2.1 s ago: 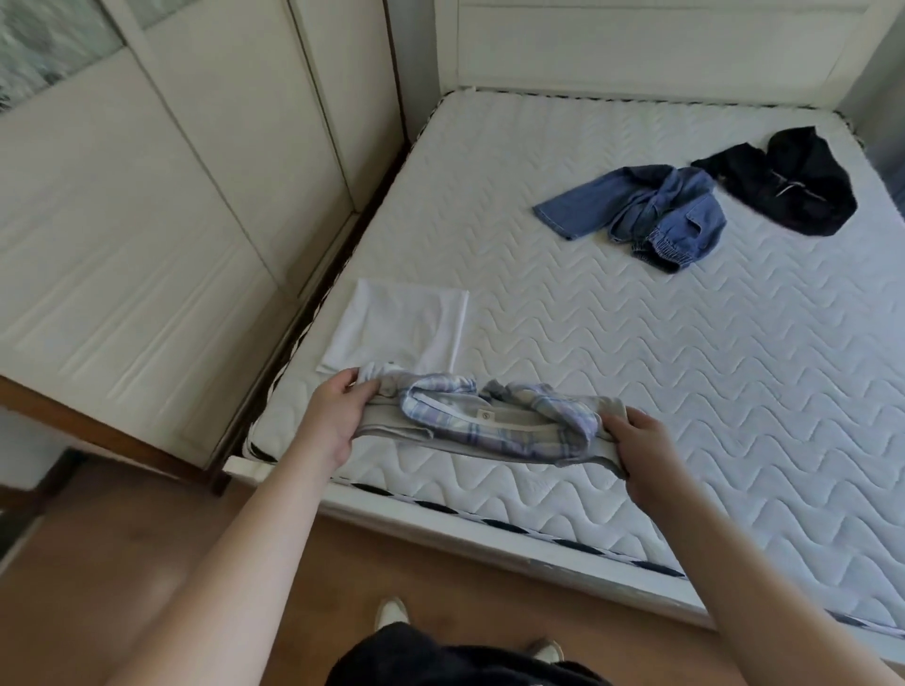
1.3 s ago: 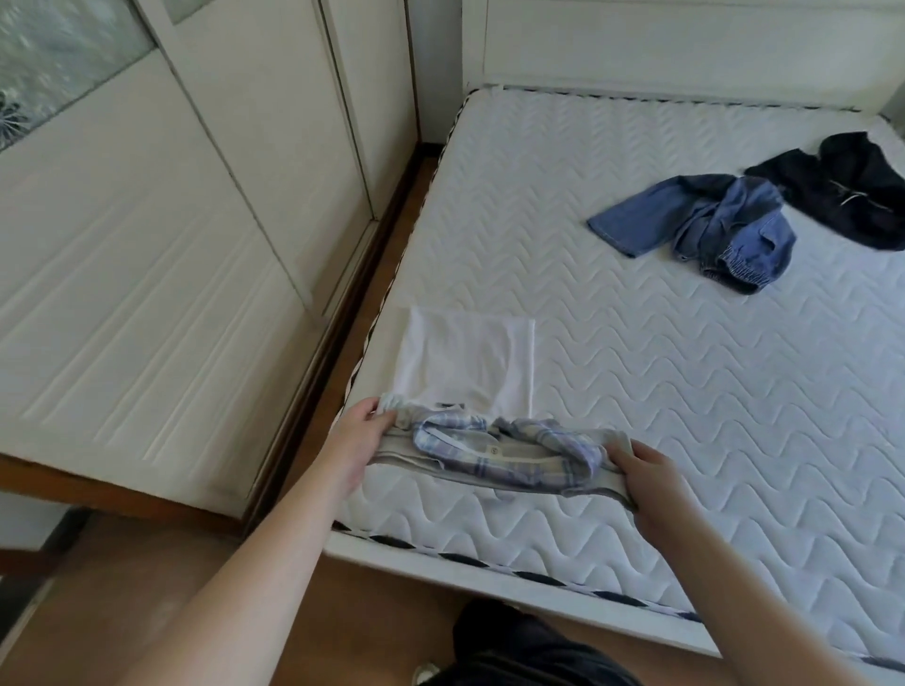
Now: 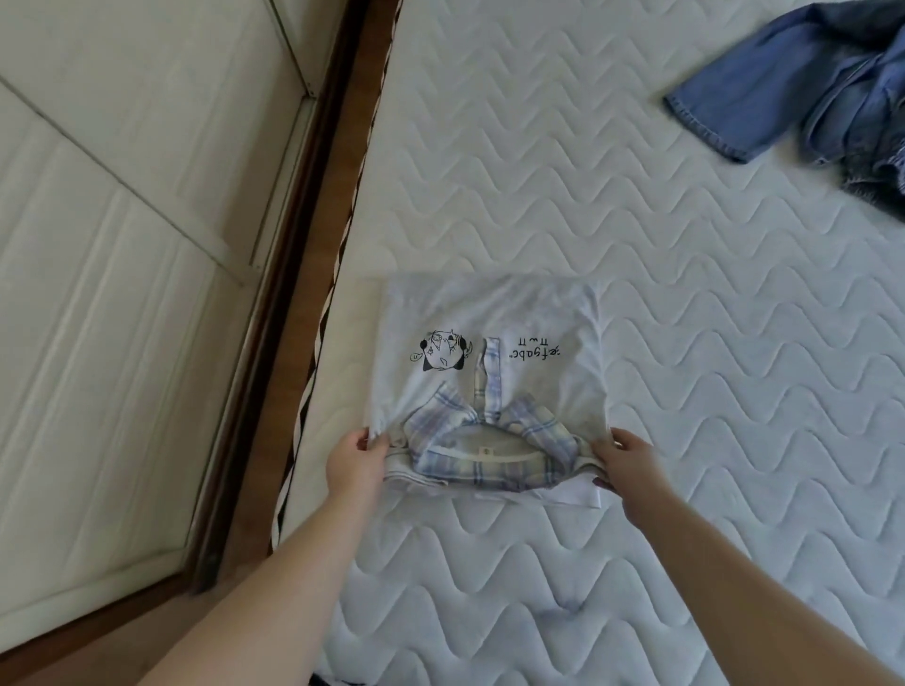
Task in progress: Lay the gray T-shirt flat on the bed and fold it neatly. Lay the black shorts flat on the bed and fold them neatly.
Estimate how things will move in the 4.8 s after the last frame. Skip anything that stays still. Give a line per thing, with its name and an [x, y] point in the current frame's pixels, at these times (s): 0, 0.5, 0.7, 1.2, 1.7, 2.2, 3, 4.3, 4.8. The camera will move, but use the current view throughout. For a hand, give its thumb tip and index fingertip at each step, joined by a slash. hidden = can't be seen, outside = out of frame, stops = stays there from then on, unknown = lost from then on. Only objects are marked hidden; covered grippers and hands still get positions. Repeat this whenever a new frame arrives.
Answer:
gray T-shirt with plaid collar: [488, 379] [489, 382] [487, 382] [475, 394] [453, 425] [423, 520] [421, 646] stops
left hand: [383, 433]/[380, 434] [384, 440]/[363, 441] [380, 437]/[372, 443] [367, 450]/[357, 456] [335, 486]/[329, 485] [301, 604]/[299, 591] outside/[334, 655] unknown
right hand: [595, 437]/[592, 431] [579, 461]/[592, 472] [577, 462]/[585, 479] [565, 483]/[571, 492] [543, 517]/[550, 525] [524, 624]/[536, 642] outside unknown

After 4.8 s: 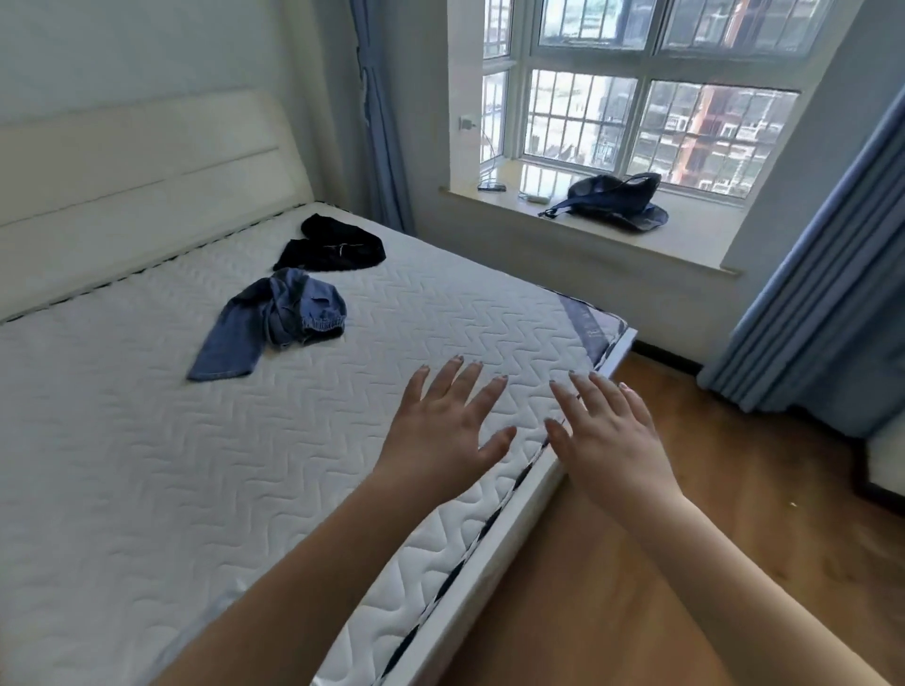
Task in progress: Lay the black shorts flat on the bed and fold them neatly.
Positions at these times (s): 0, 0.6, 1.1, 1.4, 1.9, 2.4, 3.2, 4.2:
left hand: [511, 421]/[503, 363] [686, 314]/[675, 277] [714, 183]/[706, 162] [741, 119]/[735, 97] [795, 81]/[785, 62] [728, 85]/[711, 75] [648, 85]/[626, 83] [563, 101]/[539, 100]
right hand: [550, 415]/[554, 373] [732, 335]/[735, 306] [763, 220]/[767, 209] [815, 141]/[812, 144] [830, 99]/[829, 92] [764, 98]/[762, 89] [657, 91]/[649, 79] [561, 100]/[546, 94]

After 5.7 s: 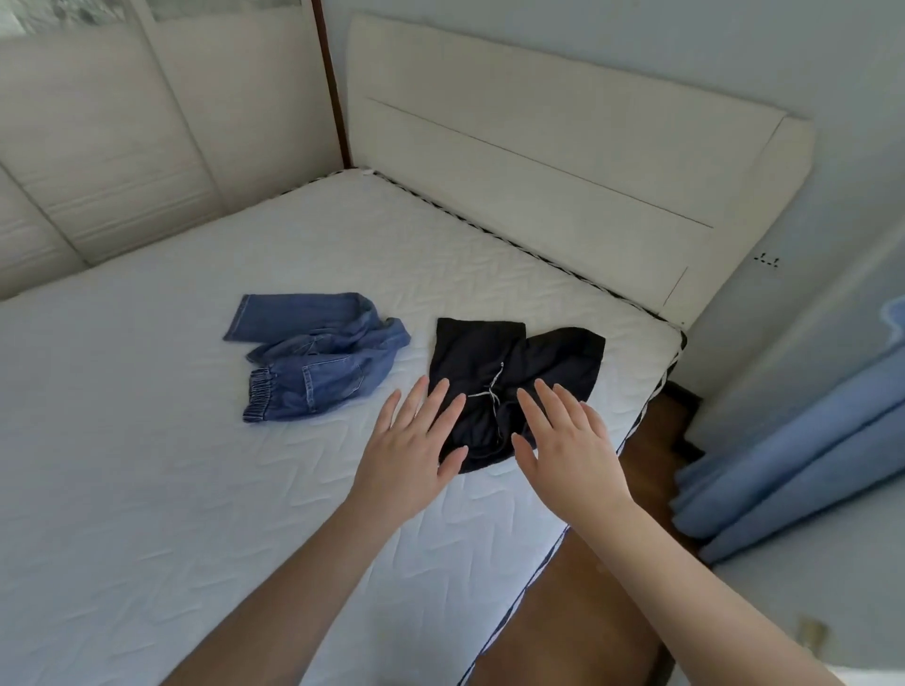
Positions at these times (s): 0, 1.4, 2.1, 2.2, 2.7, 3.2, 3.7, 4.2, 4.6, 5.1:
black drawstring shorts: [506, 379] [506, 379] [500, 381] [500, 378] [488, 418] [479, 436] [427, 421] [385, 496] outside outside
left hand: [462, 445]/[456, 400] [459, 459]/[467, 426] [445, 440]/[446, 436] [440, 437]/[444, 430] [407, 443]/[420, 437] [369, 412]/[387, 395] [285, 363]/[311, 362] [161, 612]/[219, 558] outside unknown
right hand: [515, 433]/[525, 390] [511, 417]/[501, 396] [540, 422]/[537, 416] [549, 429]/[537, 416] [548, 436]/[549, 437] [573, 399]/[562, 390] [523, 332]/[535, 333] [439, 348]/[449, 348] [261, 497]/[244, 499] outside

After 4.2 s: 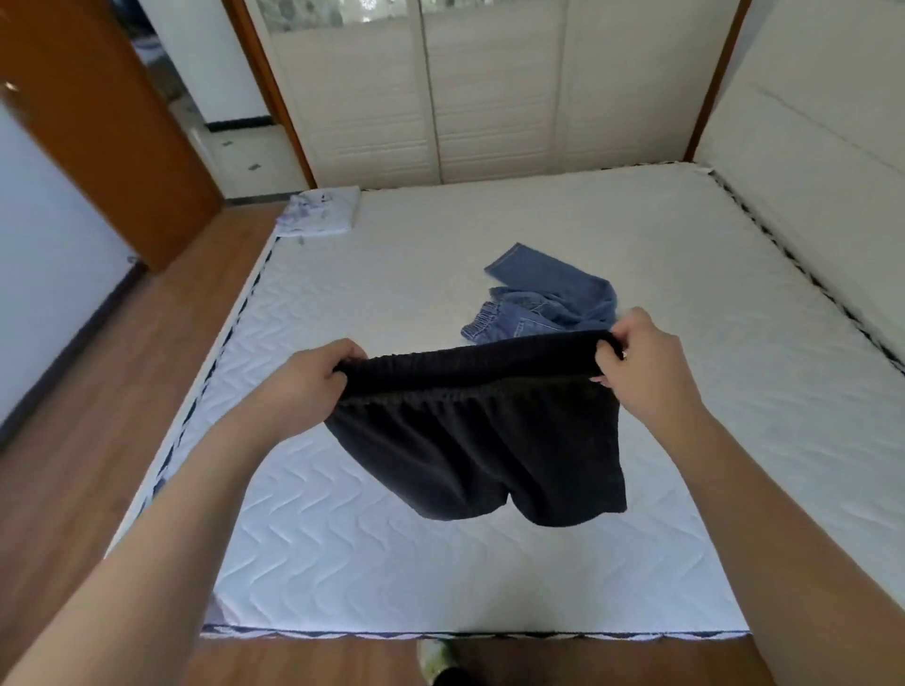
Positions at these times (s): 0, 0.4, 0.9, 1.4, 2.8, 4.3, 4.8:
black drawstring shorts: [488, 427] [295, 502] outside outside outside outside outside
left hand: [329, 375]/[366, 372] [76, 468]/[117, 462] outside outside outside outside outside
right hand: [605, 339]/[613, 344] [407, 355]/[398, 349] [123, 485]/[94, 448] outside outside outside [27, 232]/[18, 226]

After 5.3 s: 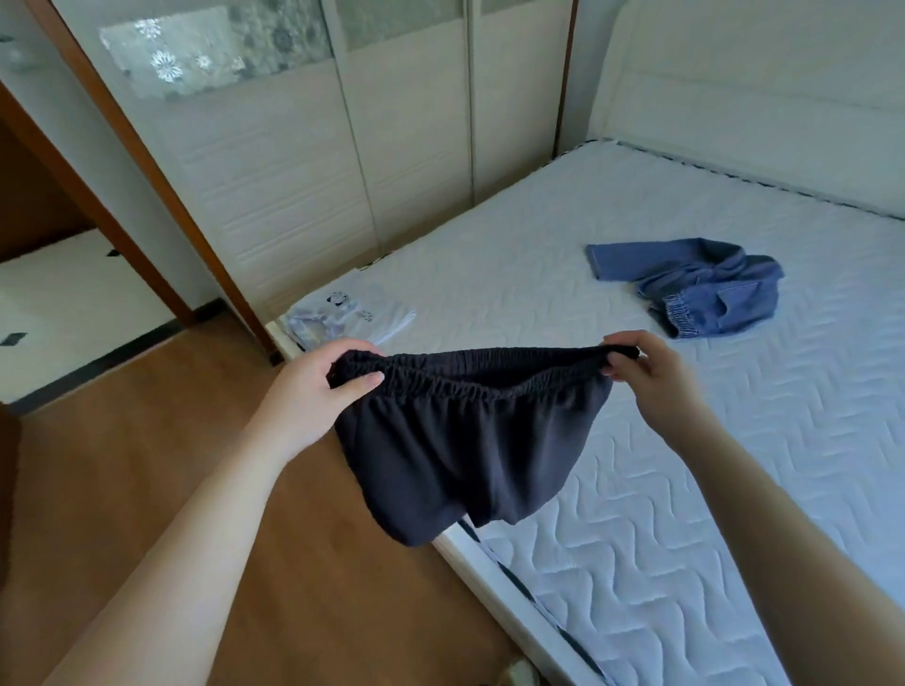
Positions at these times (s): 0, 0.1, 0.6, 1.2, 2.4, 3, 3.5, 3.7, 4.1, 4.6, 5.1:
black drawstring shorts: [470, 436] [488, 405] [557, 338] [605, 250] [568, 412] [565, 422] [563, 413] [553, 399] [541, 397] stops
left hand: [380, 371]/[382, 353] [409, 335]/[410, 316] [503, 270]/[517, 258] [596, 178]/[604, 170] [466, 432]/[476, 428] [498, 484]/[520, 477] [498, 488]/[515, 497] [495, 458]/[512, 466] [455, 435]/[464, 442] [474, 451]/[473, 449] [460, 447]/[457, 448]
right hand: [615, 358]/[605, 347] [633, 344]/[621, 331] [691, 334]/[681, 322] [753, 252]/[747, 238] [555, 517]/[555, 507] [553, 541]/[571, 564] [540, 488]/[551, 485] [517, 457]/[528, 447] [473, 458]/[482, 446] [483, 479]/[481, 455] [495, 489]/[515, 480]

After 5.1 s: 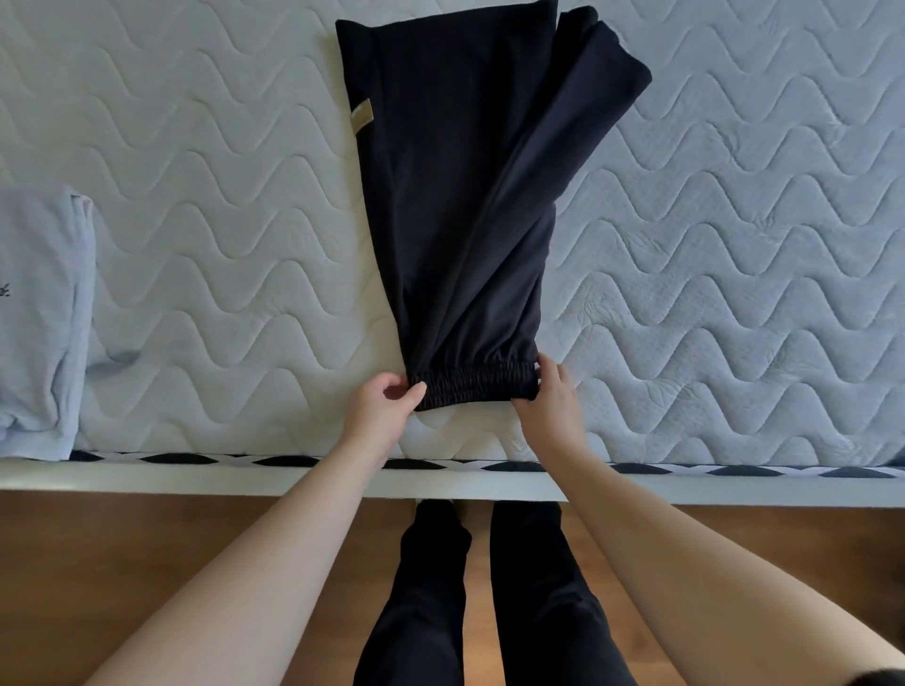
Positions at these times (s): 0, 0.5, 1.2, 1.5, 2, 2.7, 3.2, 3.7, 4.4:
black drawstring shorts: [474, 205] [476, 212] [476, 219] [501, 186] outside hidden hidden hidden hidden
left hand: [421, 382]/[414, 382] [442, 393]/[425, 377] [424, 393]/[430, 389] [444, 333]/[413, 288] unknown
right hand: [520, 393]/[531, 354] [535, 417]/[539, 350] [519, 397]/[517, 395] [600, 332]/[605, 309] unknown

